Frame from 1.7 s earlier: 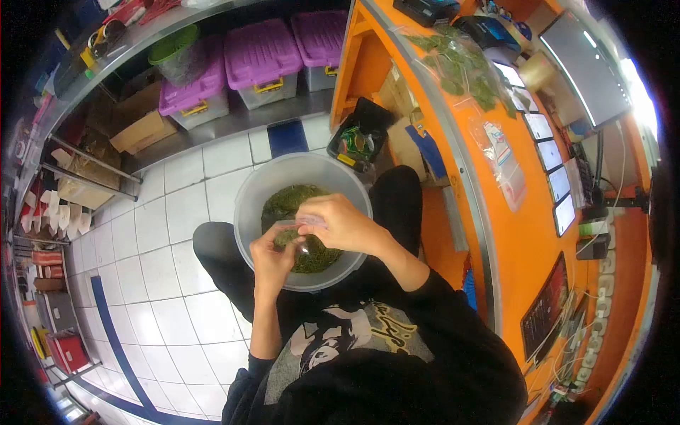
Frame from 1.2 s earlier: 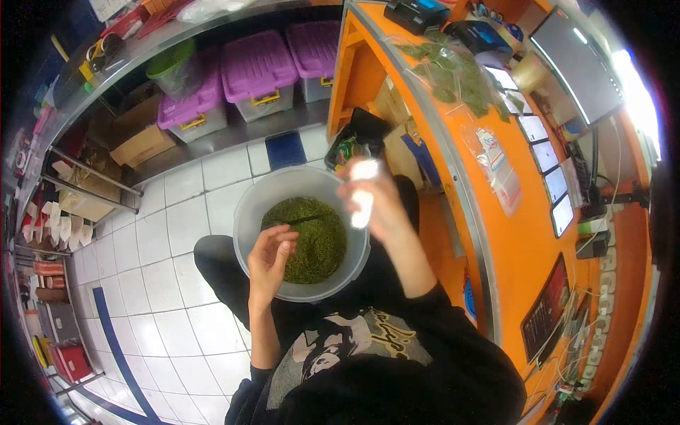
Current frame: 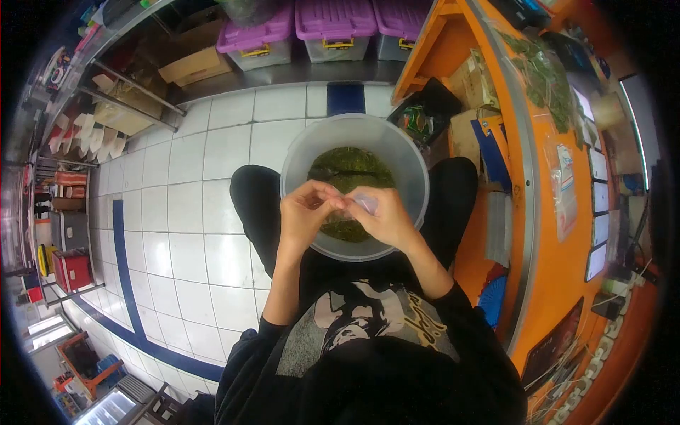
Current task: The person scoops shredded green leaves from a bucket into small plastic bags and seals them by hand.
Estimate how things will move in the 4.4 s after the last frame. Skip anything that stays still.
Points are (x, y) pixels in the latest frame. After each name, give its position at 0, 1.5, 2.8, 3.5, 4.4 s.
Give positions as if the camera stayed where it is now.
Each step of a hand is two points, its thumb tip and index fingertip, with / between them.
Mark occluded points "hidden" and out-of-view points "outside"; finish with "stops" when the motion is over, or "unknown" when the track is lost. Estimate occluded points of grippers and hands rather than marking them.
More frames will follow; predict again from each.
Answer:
black spoon: (342, 173) (329, 174) (368, 144) hidden (356, 178)
bunch of empty small plastic bags: (364, 203) hidden hidden hidden (397, 186)
small clear zip bag: (336, 204) (260, 184) (321, 188) (333, 186) (353, 190)
left hand: (339, 199)/(334, 195) (259, 177)/(250, 166) (341, 189)/(321, 169) (350, 180)/(315, 165) (344, 183)/(344, 178)
right hand: (345, 207)/(348, 205) (349, 168)/(349, 166) (392, 134)/(383, 133) (364, 188)/(354, 172) (370, 185)/(377, 171)

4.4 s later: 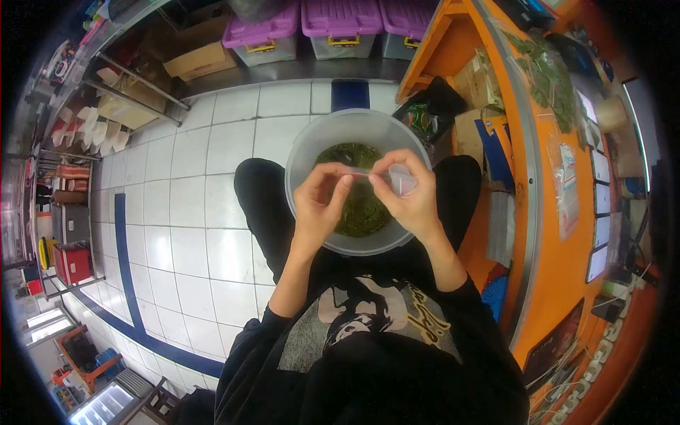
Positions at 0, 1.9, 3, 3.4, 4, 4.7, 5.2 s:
bunch of empty small plastic bags: (402, 180) hidden (417, 133) (399, 156) (414, 169) (388, 175) (372, 179)
small clear zip bag: hidden hidden hidden hidden (359, 174) (346, 188) (342, 164)
left hand: (349, 176)/(349, 171) (309, 206)/(369, 161) outside outside (332, 176)/(331, 172) (345, 183)/(339, 180) (348, 171)/(338, 168)
right hand: (375, 178)/(382, 164) (389, 132)/(385, 126) (404, 124)/(404, 111) (390, 152)/(396, 113) (393, 171)/(397, 155) (348, 189)/(350, 176) (365, 173)/(365, 164)

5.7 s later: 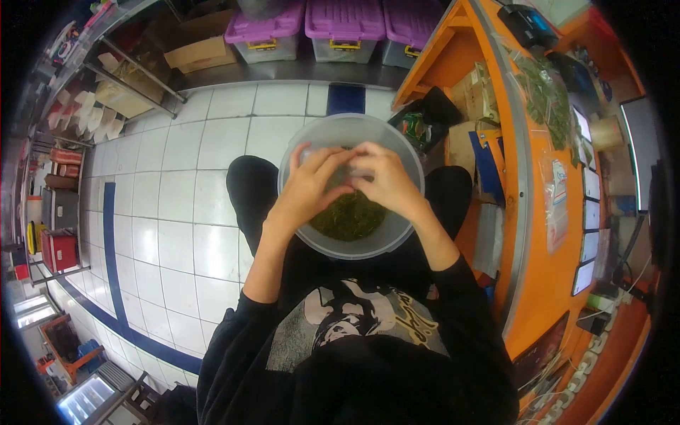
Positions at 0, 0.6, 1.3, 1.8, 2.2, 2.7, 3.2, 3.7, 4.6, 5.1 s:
black spoon: hidden (340, 164) (347, 166) (370, 139) (354, 139) hidden hidden hidden (356, 168) (356, 168)
bunch of empty small plastic bags: hidden hidden hidden hidden hidden (380, 177) (386, 173) (382, 176) (511, 144) (371, 195)
small clear zip bag: (342, 173) (279, 174) (256, 179) (323, 184) (325, 175) (340, 186) (346, 179) (351, 184) (543, 107) hidden
left hand: (345, 188)/(349, 151) (269, 166)/(266, 152) (254, 176)/(251, 180) (340, 190)/(317, 159) (344, 177)/(315, 146) (332, 175)/(306, 154) (331, 170)/(302, 160) (341, 175)/(312, 156) (338, 166)/(296, 125) (350, 183)/(348, 165)
right hand: (353, 176)/(351, 162) (365, 175)/(360, 172) (362, 158)/(349, 159) (402, 131)/(387, 126) (384, 151)/(382, 142) (363, 177)/(362, 171) (364, 172)/(367, 162) (363, 176)/(369, 165) (534, 115)/(526, 109) (354, 190)/(352, 172)

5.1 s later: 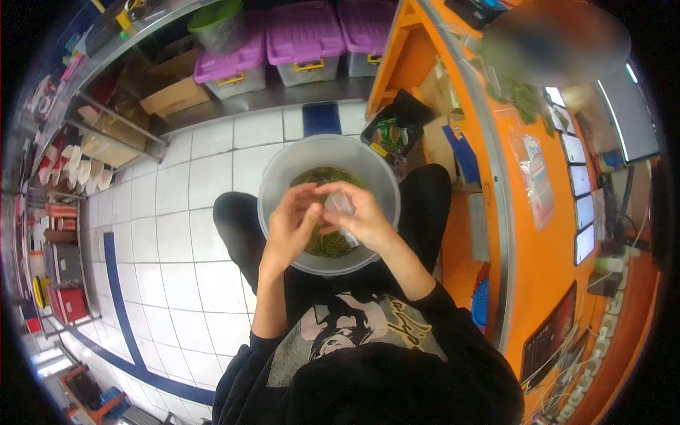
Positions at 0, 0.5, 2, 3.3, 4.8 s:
black spoon: (327, 187) (327, 187) (327, 187) (327, 187) (330, 171)
bunch of empty small plastic bags: (341, 211) (336, 215) (338, 216) (342, 165) hidden
small clear zip bag: hidden hidden (300, 207) (302, 189) (263, 216)
left hand: (318, 204)/(315, 186) (315, 209)/(312, 200) (320, 214)/(315, 211) (304, 195)/(295, 173) (269, 210)/(258, 205)
right hand: (324, 209)/(320, 193) (327, 223)/(325, 200) (324, 217)/(325, 210) (327, 187)/(330, 174) (360, 158)/(337, 160)

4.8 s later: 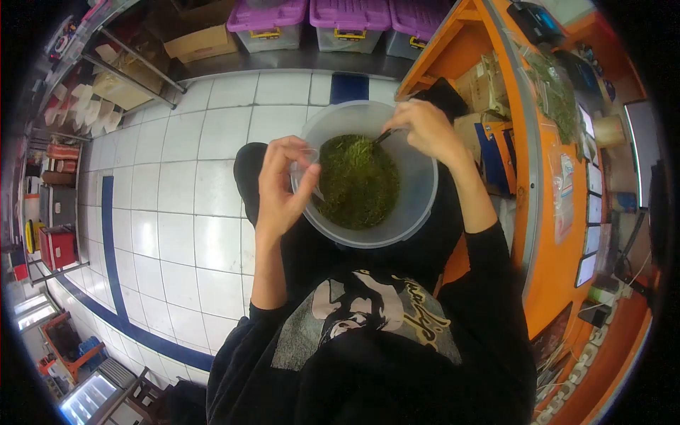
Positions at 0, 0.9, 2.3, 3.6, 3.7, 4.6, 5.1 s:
bunch of empty small plastic bags: hidden hidden (409, 174) (405, 190) (401, 188) (403, 175) hidden
small clear zip bag: (306, 172) (337, 163) (383, 171) hidden hidden hidden hidden
small clear zip bag: hidden hidden hidden hidden hidden (374, 163) (359, 191)
left hand: (313, 167)/(303, 159) (355, 163)/(332, 141) (373, 168)/(345, 152) (383, 176)/(382, 159) (384, 179)/(382, 165) (365, 178)/(355, 158) (363, 186)/(344, 169)
right hand: (412, 133)/(388, 130) (417, 142)/(399, 117) (391, 170)/(403, 162) (390, 179)/(391, 152) (383, 180)/(389, 159) (384, 171)/(397, 163) (370, 195)/(373, 184)

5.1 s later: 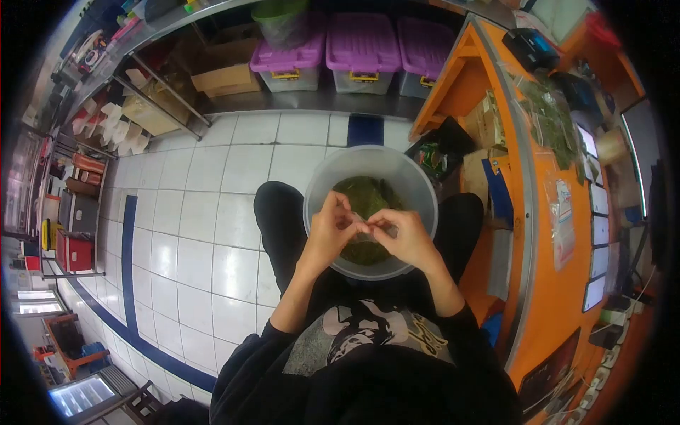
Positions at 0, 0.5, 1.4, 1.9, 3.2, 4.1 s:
black spoon: (385, 185) (385, 185) (384, 186) (385, 187) (358, 218) (372, 178)
small clear zip bag: (361, 226) (364, 212) (331, 195) (306, 206) (303, 206) (356, 203)
left hand: (365, 222)/(348, 207) (365, 221)/(352, 200) (333, 183)/(326, 171) (301, 194)/(299, 184) (304, 200)/(295, 200) (369, 205)/(348, 177)
right hand: (370, 230)/(374, 221) (376, 221)/(380, 216) (395, 202)/(396, 200) (391, 208)/(395, 202) (372, 212)/(367, 210) (395, 177)/(393, 169)

